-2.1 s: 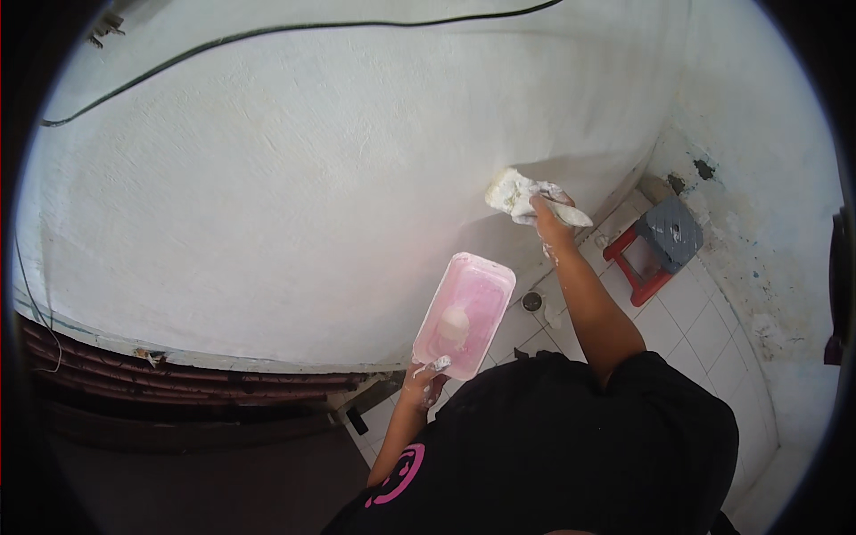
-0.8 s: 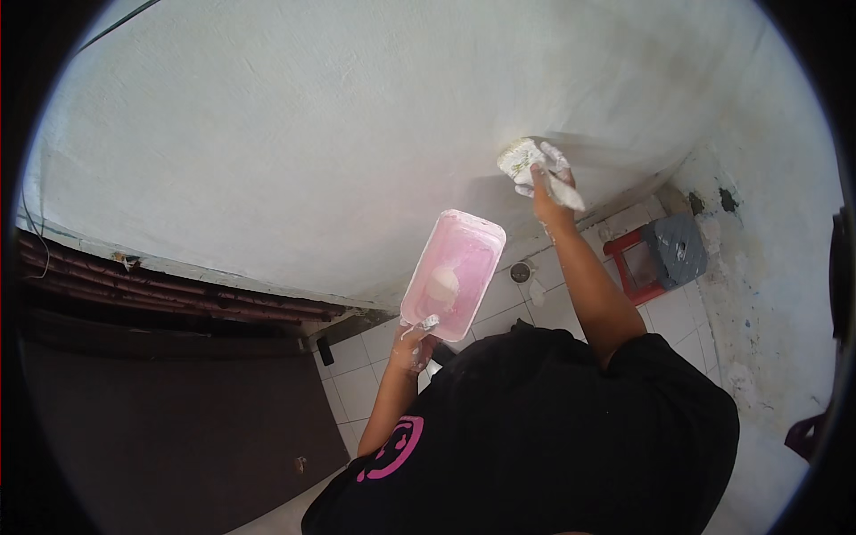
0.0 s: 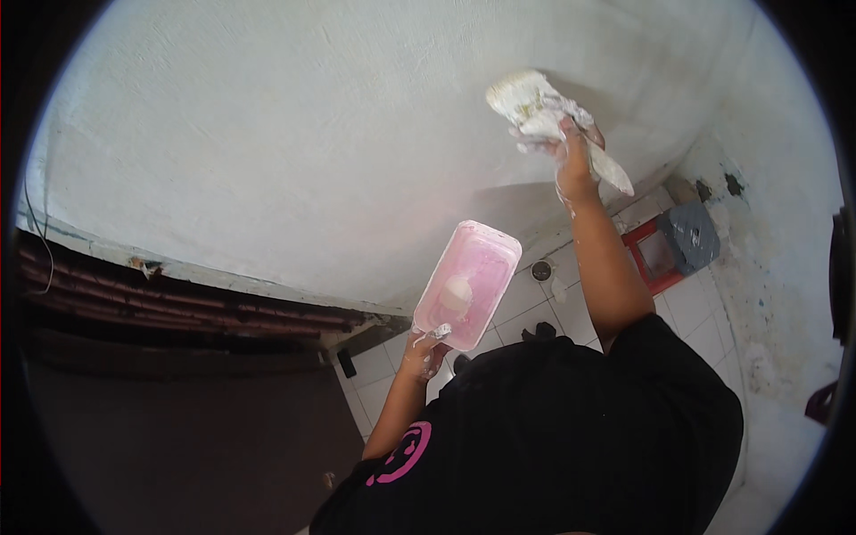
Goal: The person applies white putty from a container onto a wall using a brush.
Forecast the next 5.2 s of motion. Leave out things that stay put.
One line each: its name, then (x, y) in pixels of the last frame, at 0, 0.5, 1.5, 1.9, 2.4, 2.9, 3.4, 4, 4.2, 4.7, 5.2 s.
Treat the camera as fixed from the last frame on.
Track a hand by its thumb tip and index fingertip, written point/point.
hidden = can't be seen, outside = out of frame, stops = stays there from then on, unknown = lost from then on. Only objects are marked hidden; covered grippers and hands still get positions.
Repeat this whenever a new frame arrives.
pink plastic container: (467, 285) (472, 293) (487, 273) (512, 248) (531, 237) (548, 242) (646, 212) (679, 202) (673, 186) (661, 182) (655, 200)
white paintbrush: (552, 124) (575, 159) (572, 180) (597, 146) (609, 113) (664, 171) (691, 167) (712, 142) (720, 139) (735, 168) (708, 180)
left hand: (446, 328)/(444, 299) (435, 323)/(445, 301) (452, 300)/(466, 281) (481, 280)/(488, 259) (509, 274)/(510, 250) (524, 274)/(528, 254) (620, 235)/(620, 218) (667, 224)/(668, 202) (662, 190)/(660, 184) (650, 186)/(642, 177) (646, 202)/(636, 197)
right hand: (558, 128)/(552, 113) (575, 148)/(568, 144) (568, 180)/(567, 176) (591, 146)/(590, 138) (601, 115)/(595, 111) (664, 161)/(657, 156) (693, 164)/(687, 160) (718, 140)/(710, 133) (728, 135)/(719, 127) (732, 167)/(726, 160) (708, 184)/(700, 175)

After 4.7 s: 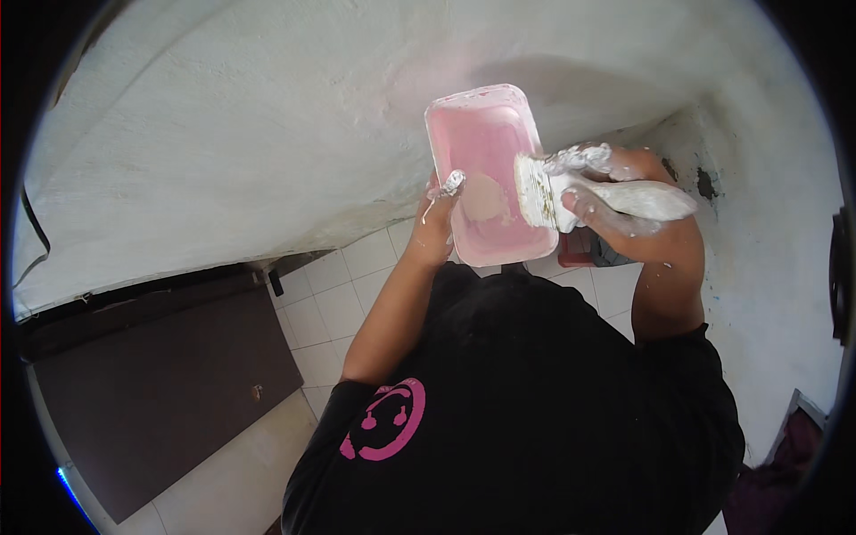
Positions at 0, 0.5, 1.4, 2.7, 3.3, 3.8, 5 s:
pink plastic container: (490, 175) (488, 195) (485, 211) (474, 210) (461, 208) (448, 222) (423, 222)
white paintbrush: (588, 195) (552, 192) (468, 154) (493, 207) (545, 182) (531, 126) (517, 130)
left hand: (455, 185)/(468, 165) (459, 199)/(464, 185) (466, 230)/(467, 218) (448, 224)/(423, 179) (436, 230)/(421, 194) (427, 243)/(410, 212) (406, 243)/(391, 218)
right hand: (577, 194)/(575, 176) (544, 202)/(544, 181) (471, 161)/(479, 143) (520, 232)/(514, 224) (548, 202)/(555, 191) (573, 120)/(550, 116) (581, 135)/(540, 124)

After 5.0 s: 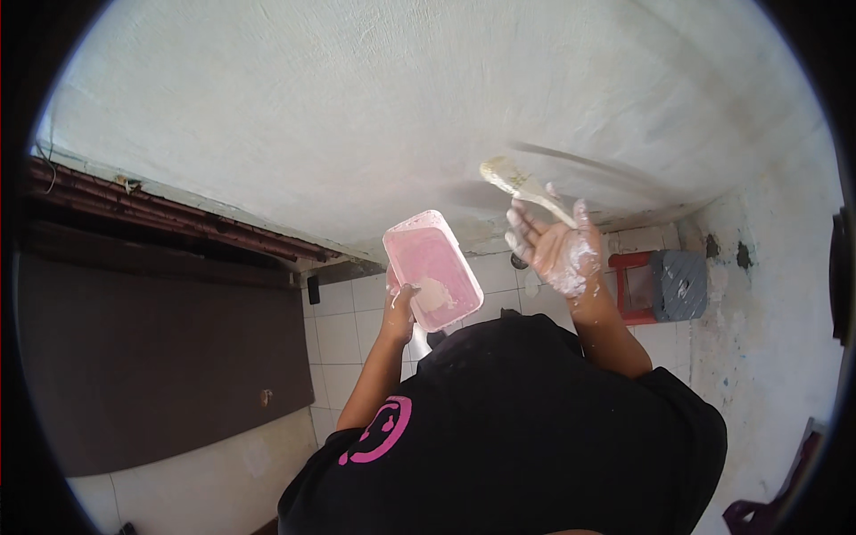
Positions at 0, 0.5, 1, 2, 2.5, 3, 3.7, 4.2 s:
white paintbrush: (527, 191) (570, 189) (607, 153) (581, 169) (586, 151) (587, 149) (585, 133) (652, 98)
right hand: (590, 200)/(550, 187) (560, 245)/(560, 215) (587, 183)/(602, 165) (562, 195)/(563, 195) (569, 184)/(569, 182) (566, 185)/(569, 181) (591, 160)/(582, 175) (650, 136)/(641, 149)

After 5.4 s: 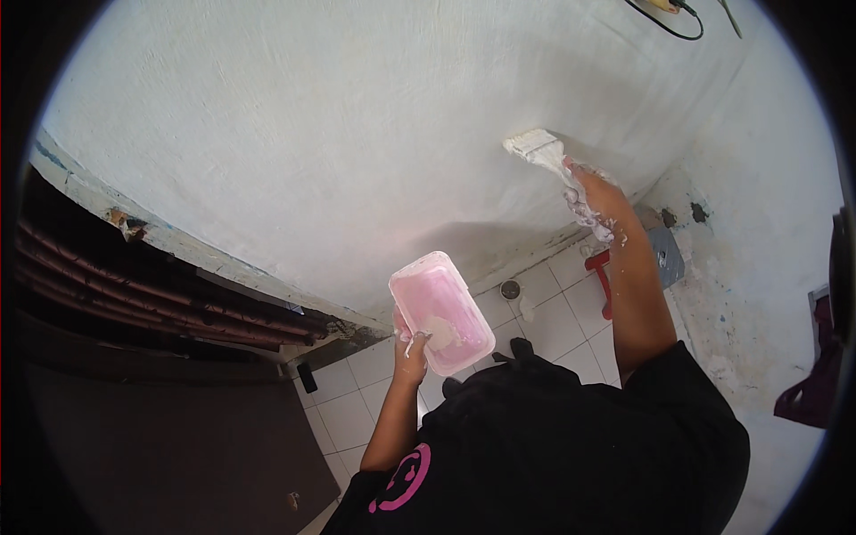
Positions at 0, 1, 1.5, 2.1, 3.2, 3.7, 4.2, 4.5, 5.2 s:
pink plastic container: (443, 313) (424, 342) (429, 331) (427, 324) (469, 297) (470, 298) (462, 298) stops
white paintbrush: (548, 158) (516, 207) (515, 156) (539, 139) (551, 255) (495, 274) (480, 291) (472, 295) (463, 293)
left hand: (424, 334)/(407, 301) (405, 364)/(392, 331) (409, 351)/(397, 320) (408, 346)/(397, 315) (441, 302)/(449, 287) (444, 304)/(444, 286) (435, 300)/(436, 277) (431, 300)/(436, 276) (427, 300)/(436, 278)
right hand: (567, 167)/(566, 183) (511, 229)/(515, 224) (523, 181)/(519, 195) (550, 162)/(542, 166) (609, 254)/(579, 262) (497, 282)/(496, 254) (476, 301)/(474, 274) (470, 308)/(464, 282) (461, 308)/(454, 280)

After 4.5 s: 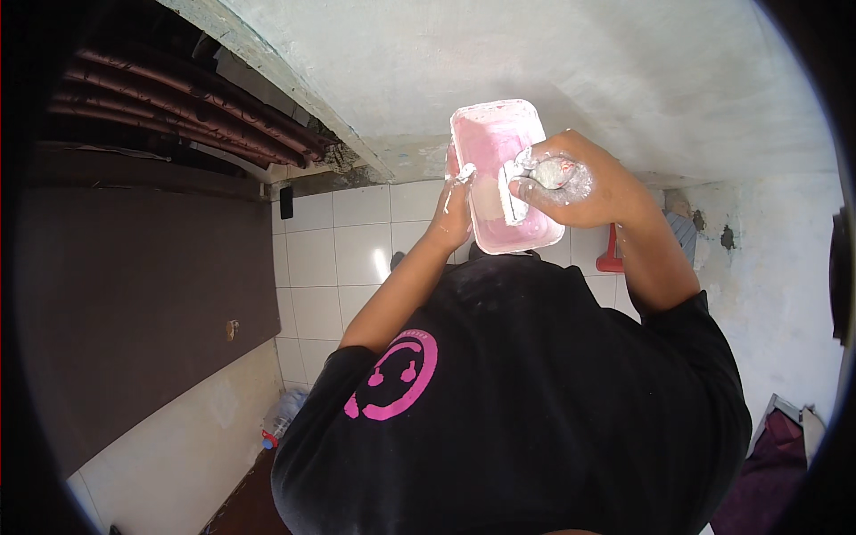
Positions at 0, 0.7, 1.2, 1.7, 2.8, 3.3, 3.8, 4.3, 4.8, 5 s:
pink plastic container: (499, 177) (495, 173) (491, 171) (490, 166) (453, 160) (407, 186) (399, 196) (408, 192) (483, 182) (518, 177)
white paintbrush: (532, 182) (522, 175) (518, 166) (597, 154) (643, 128) (571, 91) (609, 53) (622, 69) (647, 145) (720, 103)
left hand: (468, 165)/(480, 141) (463, 163)/(478, 143) (459, 159)/(473, 139) (448, 159)/(450, 134) (412, 156)/(426, 140) (369, 184)/(386, 171) (361, 194)/(378, 181) (374, 188)/(389, 176) (455, 166)/(463, 163) (498, 161)/(501, 157)
right hand: (521, 195)/(529, 163) (511, 190)/(518, 156) (499, 179)/(511, 153) (651, 153)/(620, 138) (670, 156)/(654, 123) (561, 90)/(574, 89) (608, 47)/(610, 43) (628, 60)/(630, 60) (648, 129)/(647, 131) (721, 97)/(716, 95)

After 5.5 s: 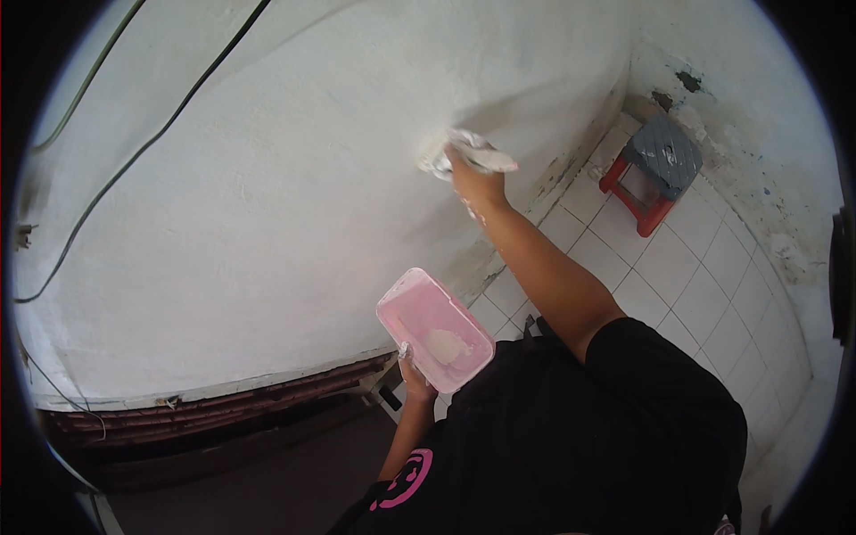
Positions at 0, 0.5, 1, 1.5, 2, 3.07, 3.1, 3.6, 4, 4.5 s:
pink plastic container: (435, 330) (440, 317) (469, 282) (504, 236) (498, 259) (483, 314) (484, 314) (482, 339) (486, 336) (498, 325)
white paintbrush: (465, 156) (515, 191) (527, 128) (523, 121) (503, 103) (511, 113) (520, 124) (513, 107) (496, 82) (482, 60)
left hand: (404, 343)/(420, 326) (409, 330)/(422, 311) (443, 296)/(454, 282) (485, 255)/(480, 241) (481, 281)/(469, 269) (457, 337)/(461, 317) (457, 339)/(461, 318) (454, 360)/(459, 341) (461, 355)/(467, 340) (484, 351)/(480, 342)
right hand: (456, 148)/(462, 141) (506, 181)/(514, 177) (522, 122)/(528, 119) (517, 121)/(516, 120) (501, 110)/(499, 103) (497, 107)/(501, 102) (504, 121)/(508, 114) (500, 106)/(509, 101) (484, 80)/(488, 80) (464, 53)/(469, 54)

